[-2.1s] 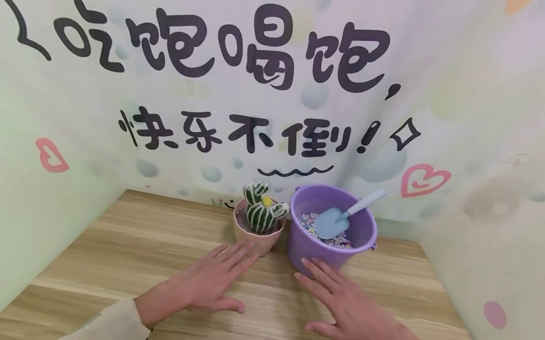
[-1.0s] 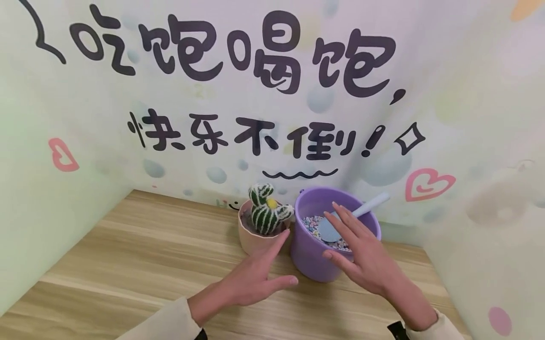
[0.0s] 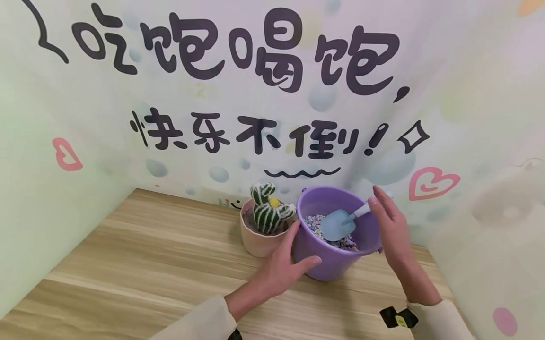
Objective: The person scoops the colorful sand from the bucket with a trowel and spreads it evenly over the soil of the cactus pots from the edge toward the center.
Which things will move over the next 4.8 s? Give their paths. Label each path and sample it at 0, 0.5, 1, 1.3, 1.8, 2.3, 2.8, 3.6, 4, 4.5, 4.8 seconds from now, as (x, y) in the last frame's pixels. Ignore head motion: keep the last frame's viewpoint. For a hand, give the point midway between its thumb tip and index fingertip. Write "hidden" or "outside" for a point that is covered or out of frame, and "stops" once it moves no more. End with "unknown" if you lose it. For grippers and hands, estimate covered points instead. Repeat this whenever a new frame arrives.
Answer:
right hand: (370, 192) (397, 190) (390, 187) (386, 187) (377, 188) (366, 187) (366, 188) (370, 188) (370, 186) (368, 188) (364, 189)

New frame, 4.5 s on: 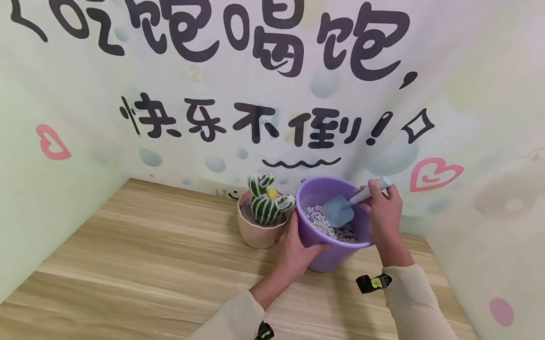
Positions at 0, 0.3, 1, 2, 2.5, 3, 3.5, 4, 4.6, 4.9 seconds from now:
light blue trowel: (349, 203) (346, 204) (342, 207) (343, 208) (343, 209) (342, 210) stops
right hand: (370, 180) (366, 181) (354, 184) stops

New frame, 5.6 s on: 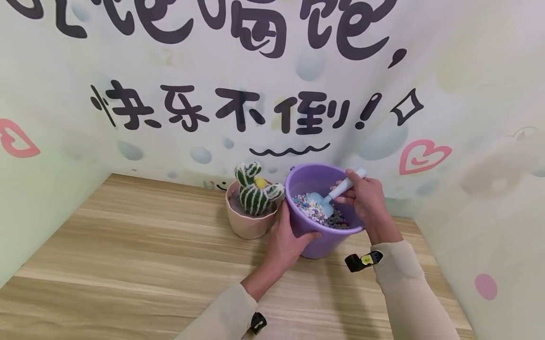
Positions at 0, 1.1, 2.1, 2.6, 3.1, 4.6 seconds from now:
light blue trowel: (327, 200) (328, 194) (331, 187) (335, 184) (337, 182) (349, 190)
right hand: (346, 174) (352, 171) (360, 169) (367, 167) (373, 167) (395, 181)

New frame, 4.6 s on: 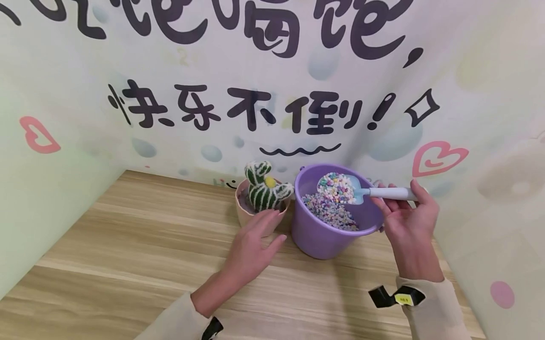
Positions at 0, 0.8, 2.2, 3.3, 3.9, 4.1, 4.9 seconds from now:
light blue trowel: (360, 192) (360, 211) (347, 236) (331, 247) (328, 249) (328, 249) (321, 248)
cactus in a pink pot: (261, 202) (261, 202) (263, 204) (260, 208) (260, 217) stops
left hand: (282, 223) (259, 206) (255, 198) (255, 207) (251, 220) stops
right hand: (408, 183) (410, 203) (392, 225) (374, 232) (370, 234) (371, 236) (364, 238)

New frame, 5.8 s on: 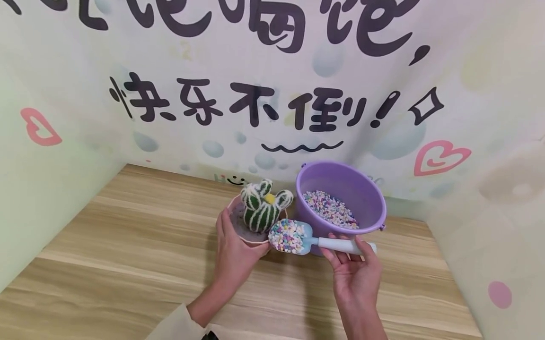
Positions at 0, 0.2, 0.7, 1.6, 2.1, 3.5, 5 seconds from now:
right hand: (354, 235) (352, 235) (350, 233) (349, 229) (348, 227) (350, 225) (351, 221)

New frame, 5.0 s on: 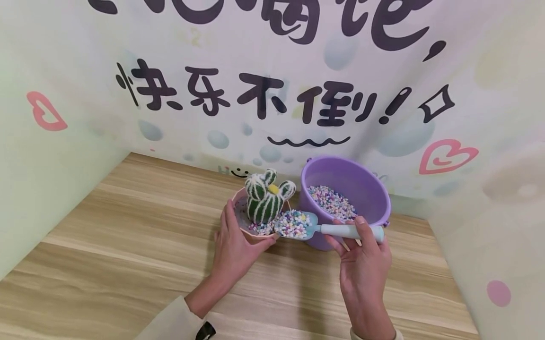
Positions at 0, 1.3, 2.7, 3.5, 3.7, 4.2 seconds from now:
right hand: (357, 217) (358, 211) (359, 209) stops

